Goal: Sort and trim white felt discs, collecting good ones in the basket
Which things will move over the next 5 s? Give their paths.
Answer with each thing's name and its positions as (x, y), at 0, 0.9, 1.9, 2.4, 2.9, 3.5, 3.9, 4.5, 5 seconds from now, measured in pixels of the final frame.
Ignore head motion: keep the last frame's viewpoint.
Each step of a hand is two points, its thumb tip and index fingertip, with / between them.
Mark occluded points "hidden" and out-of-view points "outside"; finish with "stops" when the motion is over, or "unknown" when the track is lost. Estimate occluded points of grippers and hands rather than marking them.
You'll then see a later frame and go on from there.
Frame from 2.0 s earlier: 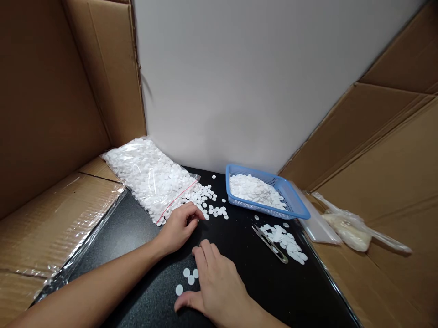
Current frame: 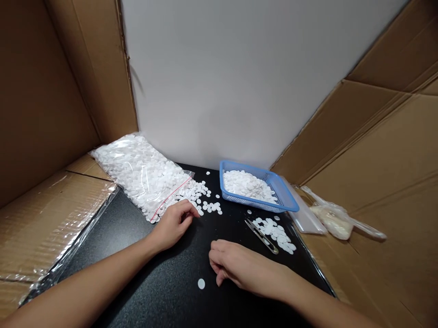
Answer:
handful of white felt discs: hidden hidden hidden hidden hidden hidden hidden (174, 215) (184, 226)
left hand: (188, 218)/(198, 221) (200, 233)/(213, 228) unknown
right hand: (220, 273)/(220, 282) (206, 282)/(208, 283) (238, 171)/(235, 177) (204, 215)/(198, 204) (167, 208)/(162, 193) (135, 186)/(141, 175) (146, 191)/(148, 182) (168, 215)/(160, 206) (183, 248)/(170, 238)

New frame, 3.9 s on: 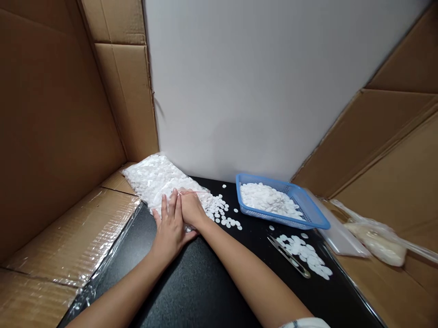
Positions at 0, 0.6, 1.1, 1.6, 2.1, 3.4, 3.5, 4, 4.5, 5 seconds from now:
handful of white felt discs: hidden (196, 226) (207, 238) (219, 253) (226, 262) (225, 267) (226, 267) (235, 264) (232, 264) (232, 264)
white felt disc: hidden hidden hidden hidden hidden hidden hidden hidden (246, 294) (256, 305)
left hand: (193, 226)/(182, 193) (202, 240)/(196, 205) (217, 273)/(221, 232) (224, 277)/(214, 228) (227, 282)/(229, 240) (224, 287)/(227, 238) (225, 285)/(226, 235) (224, 291)/(242, 268) (235, 292)/(235, 303) (228, 279)/(226, 283)
right hand: (169, 202)/(171, 194) (191, 227)/(183, 217) (207, 261)/(194, 250) (239, 276)/(217, 260) (236, 292)/(216, 269) (250, 276)/(234, 263) (245, 279)/(230, 254) (250, 283)/(241, 280) (248, 295)/(249, 306) (257, 303)/(262, 305)

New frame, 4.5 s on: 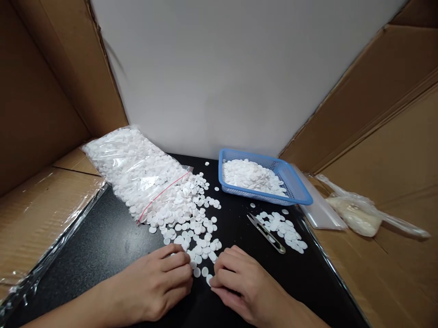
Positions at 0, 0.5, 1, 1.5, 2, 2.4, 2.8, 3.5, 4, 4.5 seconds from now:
white felt disc: (210, 280) (219, 290) (212, 286) (215, 297) (213, 310) stops
white felt disc: hidden (187, 279) (187, 279) (187, 279) (187, 279) (187, 292) stops
left hand: (193, 284)/(195, 293) (187, 270)/(188, 272) (183, 292)/(183, 281) (193, 301)/(185, 287) (186, 274)/(183, 275) (188, 286)/(188, 287) (186, 273)/(188, 278) (178, 252)/(184, 247) (194, 249)/(189, 253) (186, 254)/(187, 263)
right hand: (212, 281)/(213, 292) (221, 287)/(226, 289) (214, 292)/(218, 297) (215, 285)/(212, 286) (219, 280)/(217, 290) (213, 281)/(206, 280) (210, 273)/(206, 278) (205, 269)/(202, 283) (212, 264)/(207, 281) (203, 251)/(199, 254)

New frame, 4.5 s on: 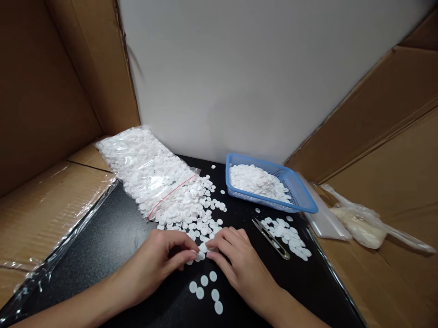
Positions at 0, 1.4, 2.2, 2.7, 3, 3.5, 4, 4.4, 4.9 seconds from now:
left hand: (195, 251)/(196, 260) (205, 267)/(212, 273) (191, 250)/(196, 262) (186, 260)/(196, 266) (184, 260)/(197, 264) (188, 263)/(199, 269) (196, 267)/(206, 275) (200, 263)/(208, 276) (229, 274)/(235, 283)
right hand: (210, 249)/(207, 253) (226, 264)/(228, 274) (228, 279)/(222, 284) (228, 277)/(221, 284) (236, 259)/(229, 265) (230, 265)/(215, 266) (233, 272)/(229, 276) (233, 277)/(230, 281) (234, 266)/(243, 268)

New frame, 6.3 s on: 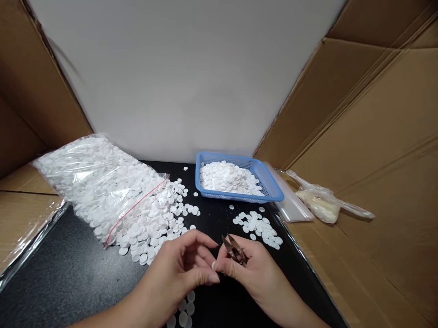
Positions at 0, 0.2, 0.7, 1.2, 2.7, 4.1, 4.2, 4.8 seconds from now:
metal thread snips: (235, 251) (232, 251) (222, 252) (219, 255) (219, 256) (217, 255) (217, 255) (216, 259)
white felt disc: (214, 266) (213, 267) (208, 251) (210, 252) (210, 255) (207, 252) (207, 252) (208, 257)
left hand: (226, 276)/(219, 254) (227, 270)/(221, 256) (219, 247)/(213, 251) (219, 249)/(212, 254) (220, 251)/(215, 260) (219, 247)/(217, 254) (220, 250)/(217, 256) (220, 256)/(217, 259)
right hand: (209, 255)/(221, 269) (212, 249)/(222, 268) (231, 258)/(213, 230) (231, 260)/(210, 235) (231, 259)/(213, 239) stops

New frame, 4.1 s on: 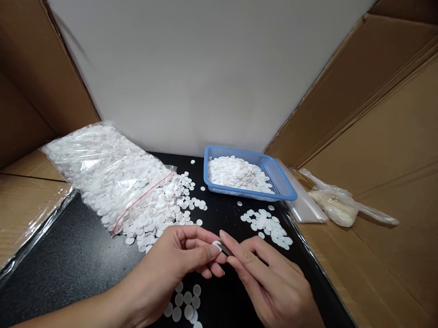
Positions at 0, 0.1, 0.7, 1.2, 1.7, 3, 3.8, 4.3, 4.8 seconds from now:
metal thread snips: (227, 251) (226, 251) (226, 255) (226, 256) hidden (241, 237) stops
white felt disc: (217, 247) (217, 247) (218, 252) (218, 253) (215, 258) hidden hidden hidden hidden
left hand: (231, 244)/(228, 250) (232, 246)/(227, 251) (232, 252)/(227, 255) (231, 254)/(228, 258) (231, 260)/(226, 262) (169, 276)/(171, 283) (172, 269)/(171, 279) (174, 285)/(176, 295) (189, 261)/(187, 267)
right hand: (241, 257)/(221, 232) (241, 256)/(221, 233) (240, 257)/(220, 235) (239, 257)/(218, 235) (236, 261)/(217, 242) (201, 256)/(192, 261) (206, 277)/(208, 288) (201, 266)/(196, 276) (205, 263)/(197, 265)

